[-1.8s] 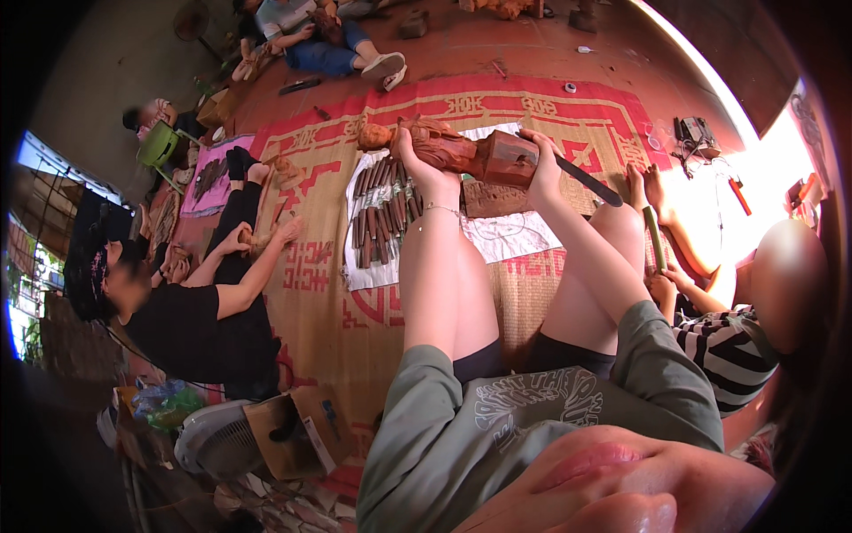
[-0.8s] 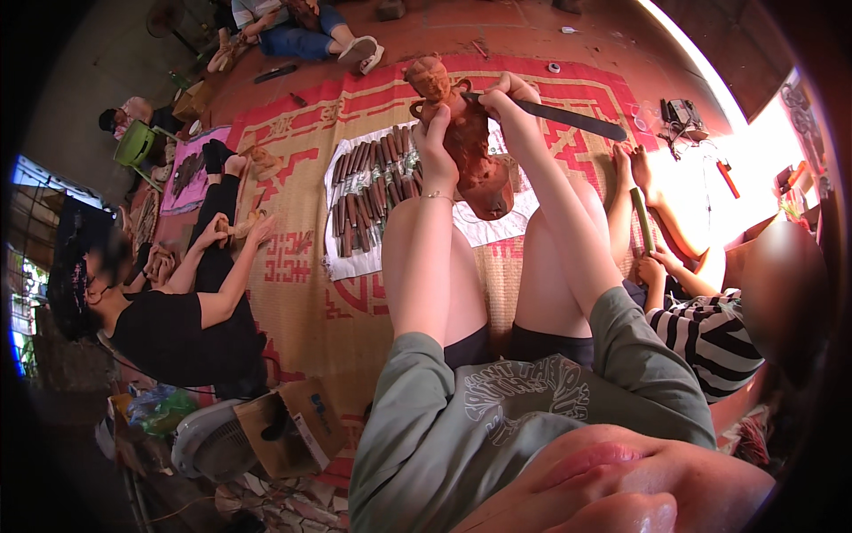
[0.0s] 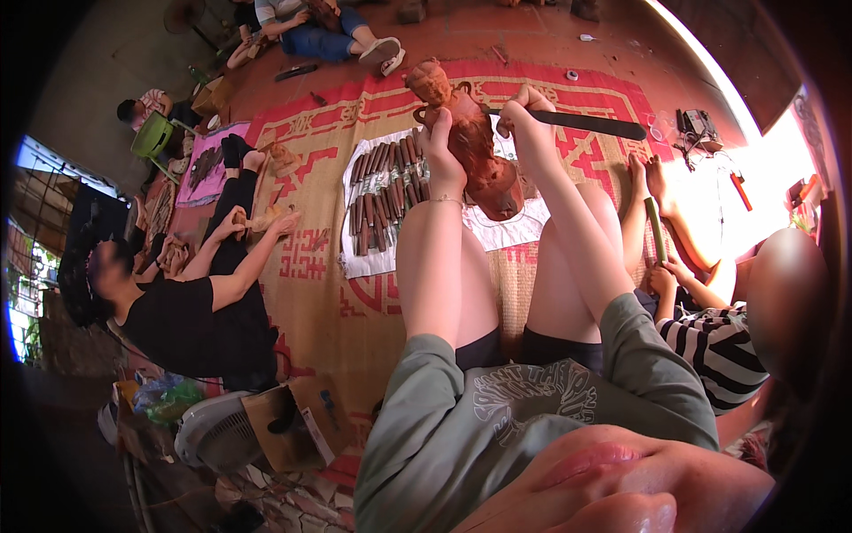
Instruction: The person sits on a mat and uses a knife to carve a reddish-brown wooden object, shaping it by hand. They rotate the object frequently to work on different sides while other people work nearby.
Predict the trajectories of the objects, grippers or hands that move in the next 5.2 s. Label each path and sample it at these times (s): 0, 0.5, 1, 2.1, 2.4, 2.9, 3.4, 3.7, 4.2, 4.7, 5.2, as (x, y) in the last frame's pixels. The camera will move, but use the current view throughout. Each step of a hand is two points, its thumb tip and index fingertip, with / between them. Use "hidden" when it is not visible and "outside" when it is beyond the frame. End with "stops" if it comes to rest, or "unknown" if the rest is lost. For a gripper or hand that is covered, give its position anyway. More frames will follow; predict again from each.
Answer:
reddish-brown wooden statue: (469, 137) (475, 142) (478, 136) (482, 146) (460, 144) (488, 138) (485, 138) (484, 142) (481, 140) stops
long dark carving knife: (567, 120) (573, 113) (580, 94) (605, 94) (557, 115) (572, 122) (579, 120) (582, 119) (573, 117) (569, 116) (562, 115)
left hand: (439, 113)/(445, 98) (461, 107)/(470, 101) (470, 104)/(469, 101) (474, 106)/(480, 102) (450, 116)/(458, 108) (458, 110)/(465, 92) (452, 111)/(462, 92) (449, 112)/(468, 99) (441, 110)/(464, 95) (433, 113)/(463, 98) (430, 113)/(463, 99)
right hand: (503, 105)/(517, 112) (520, 97)/(539, 106) (526, 85)/(540, 91) (546, 86)/(546, 84) (509, 110)/(522, 112) (522, 110)/(535, 113) (520, 109)/(531, 114) (519, 111)/(532, 116) (515, 108)/(529, 113) (508, 110)/(522, 116) (503, 109)/(519, 114)

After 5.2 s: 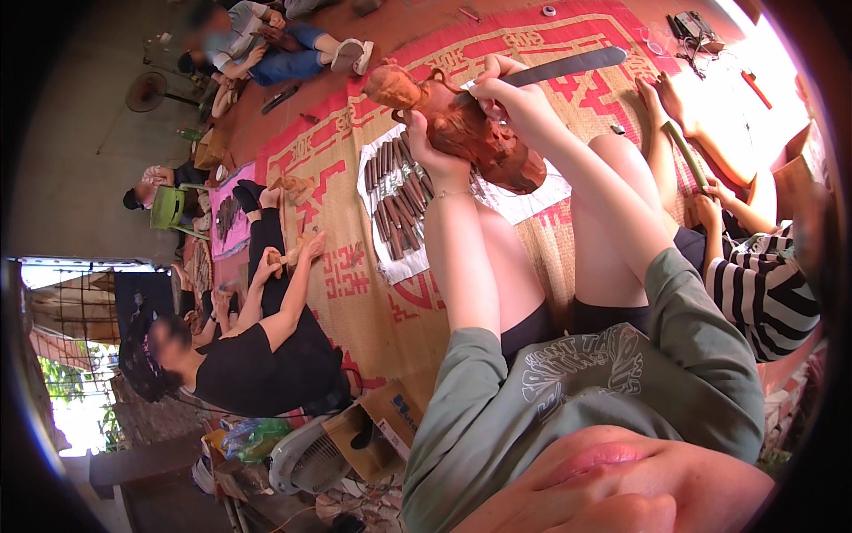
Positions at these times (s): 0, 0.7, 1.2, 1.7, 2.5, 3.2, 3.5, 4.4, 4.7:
reddish-brown wooden statue: (463, 129) (464, 129) (467, 121) (468, 121) (459, 118) (451, 116) (451, 116) (443, 125) (441, 125)
long dark carving knife: (541, 73) (555, 90) (563, 90) (564, 88) (554, 92) (552, 76) (547, 86) (537, 89) (529, 92)
left hand: (403, 117)/(435, 86) (407, 113)/(442, 85) (422, 107)/(443, 81) (426, 107)/(443, 82) (436, 108)/(422, 89) (429, 113)/(413, 90) (428, 114)/(416, 89) (407, 118)/(407, 97) (404, 119)/(405, 99)
right hand: (474, 89)/(493, 88) (472, 88)/(489, 92) (483, 83)/(495, 90) (485, 80)/(500, 89) (472, 79)/(488, 84) (477, 73)/(494, 81) (469, 75)/(486, 82) (457, 89)/(470, 90) (452, 90)/(467, 90)

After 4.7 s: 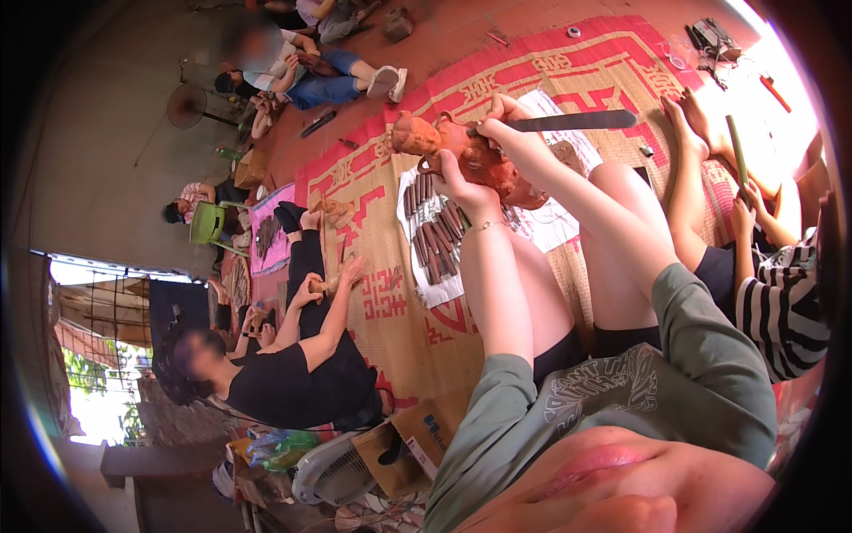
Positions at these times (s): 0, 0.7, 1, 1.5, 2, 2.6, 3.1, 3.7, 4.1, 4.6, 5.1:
long dark carving knife: (554, 123) (551, 121) (549, 120) (551, 115) (555, 119) (552, 122) (551, 122) (554, 116) (551, 111) (552, 108) (552, 104)

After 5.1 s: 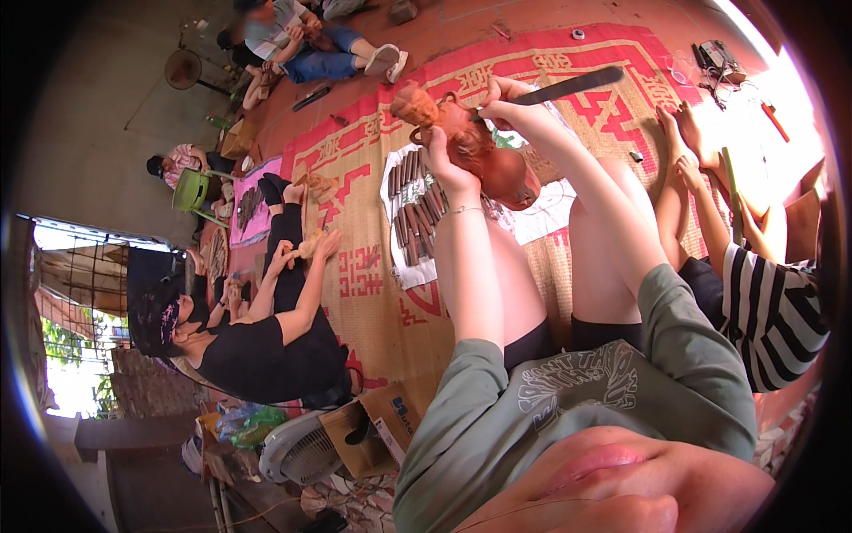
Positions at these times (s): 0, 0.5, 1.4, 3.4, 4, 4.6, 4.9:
reddish-brown wooden statue: (469, 144) (476, 143) (483, 144) (474, 136) (451, 151) (456, 128) (467, 130)
long dark carving knife: (549, 93) (558, 98) (572, 88) (583, 84) (563, 85) (598, 105) (611, 106)
left hand: (428, 129)/(438, 108) (438, 128)/(443, 106) (445, 121)/(454, 101) (455, 120)/(455, 114) (388, 153)/(408, 118) (389, 134)/(394, 120) (387, 140)/(404, 120)
right hand: (483, 109)/(498, 106) (491, 108)/(504, 104) (502, 104)/(517, 104) (523, 85)/(511, 82) (510, 86)/(508, 109) (538, 96)/(532, 104) (560, 78)/(554, 88)

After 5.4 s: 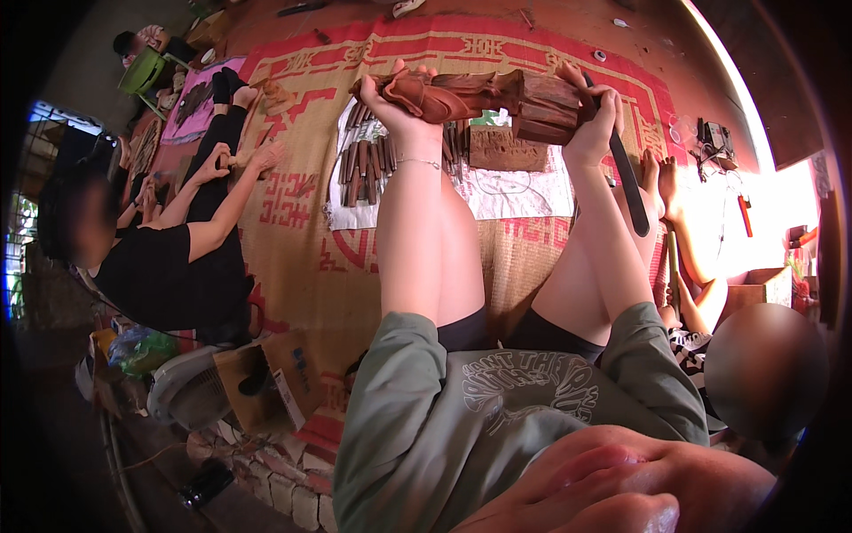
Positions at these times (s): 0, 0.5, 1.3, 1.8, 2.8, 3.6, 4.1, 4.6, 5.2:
reddish-brown wooden statue: (477, 99) (488, 78) (515, 75) (496, 86) (485, 86) (429, 86) (473, 72) (486, 76) (471, 99)
long dark carving knife: (618, 153) (628, 155) (640, 156) (627, 152) (597, 103) (573, 127) (615, 141) (627, 147) (616, 139)
left hand: (360, 81)/(402, 62) (384, 63)/(417, 34) (475, 87)/(477, 55) (449, 66)/(461, 57) (471, 54)/(492, 56) (411, 64)/(429, 27) (489, 64)/(459, 33) (513, 92)/(489, 48) (421, 63)/(456, 54)
right hand: (610, 91)/(592, 92) (603, 89)/(587, 72) (627, 88)/(606, 66) (609, 93)/(599, 93) (533, 79)/(542, 79) (516, 115)/(499, 116) (567, 101)/(563, 101) (583, 102)/(584, 102) (566, 92)/(568, 91)

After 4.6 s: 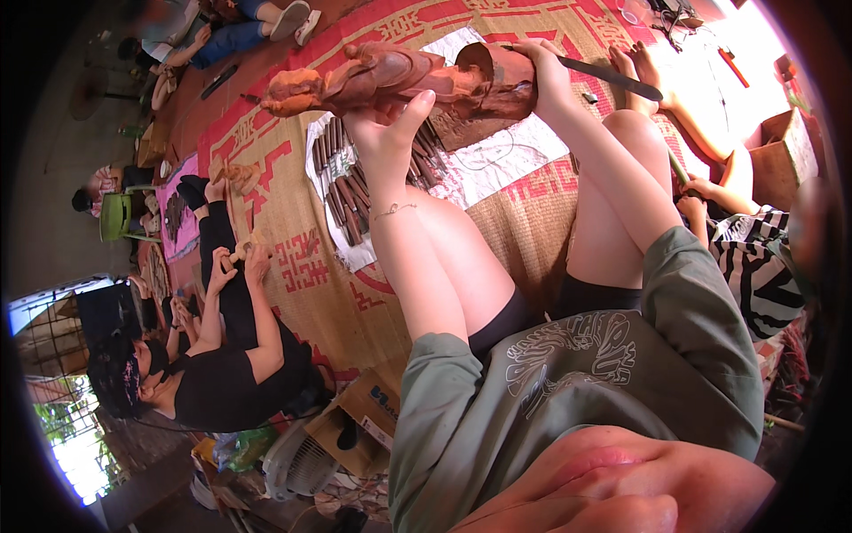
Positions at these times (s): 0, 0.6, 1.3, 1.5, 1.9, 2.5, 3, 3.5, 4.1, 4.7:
reddish-brown wooden statue: (399, 81) (397, 116) (425, 106) (417, 107) (401, 113) (386, 125) (406, 117) (416, 115) (401, 118) (397, 122)
long dark carving knife: (588, 69) (571, 73) (542, 97) (532, 98) (522, 122) (528, 110) (542, 107) (557, 98) (529, 95) (518, 97)
left hand: (430, 93)/(381, 57) (326, 116)/(357, 78) (354, 106)/(399, 60) (352, 107)/(395, 63) (331, 116)/(365, 67) (318, 130)/(353, 76) (336, 117)/(373, 68) (345, 109)/(390, 63) (337, 113)/(375, 66) (333, 117)/(370, 69)
right hand: (518, 44)/(519, 43) (490, 50)/(494, 46) (448, 107)/(458, 95) (439, 112)/(443, 101) (442, 122)/(452, 116) (449, 130)/(456, 124) (452, 124)/(461, 114) (465, 124)/(474, 116) (430, 110)/(442, 100) (413, 110)/(430, 99)

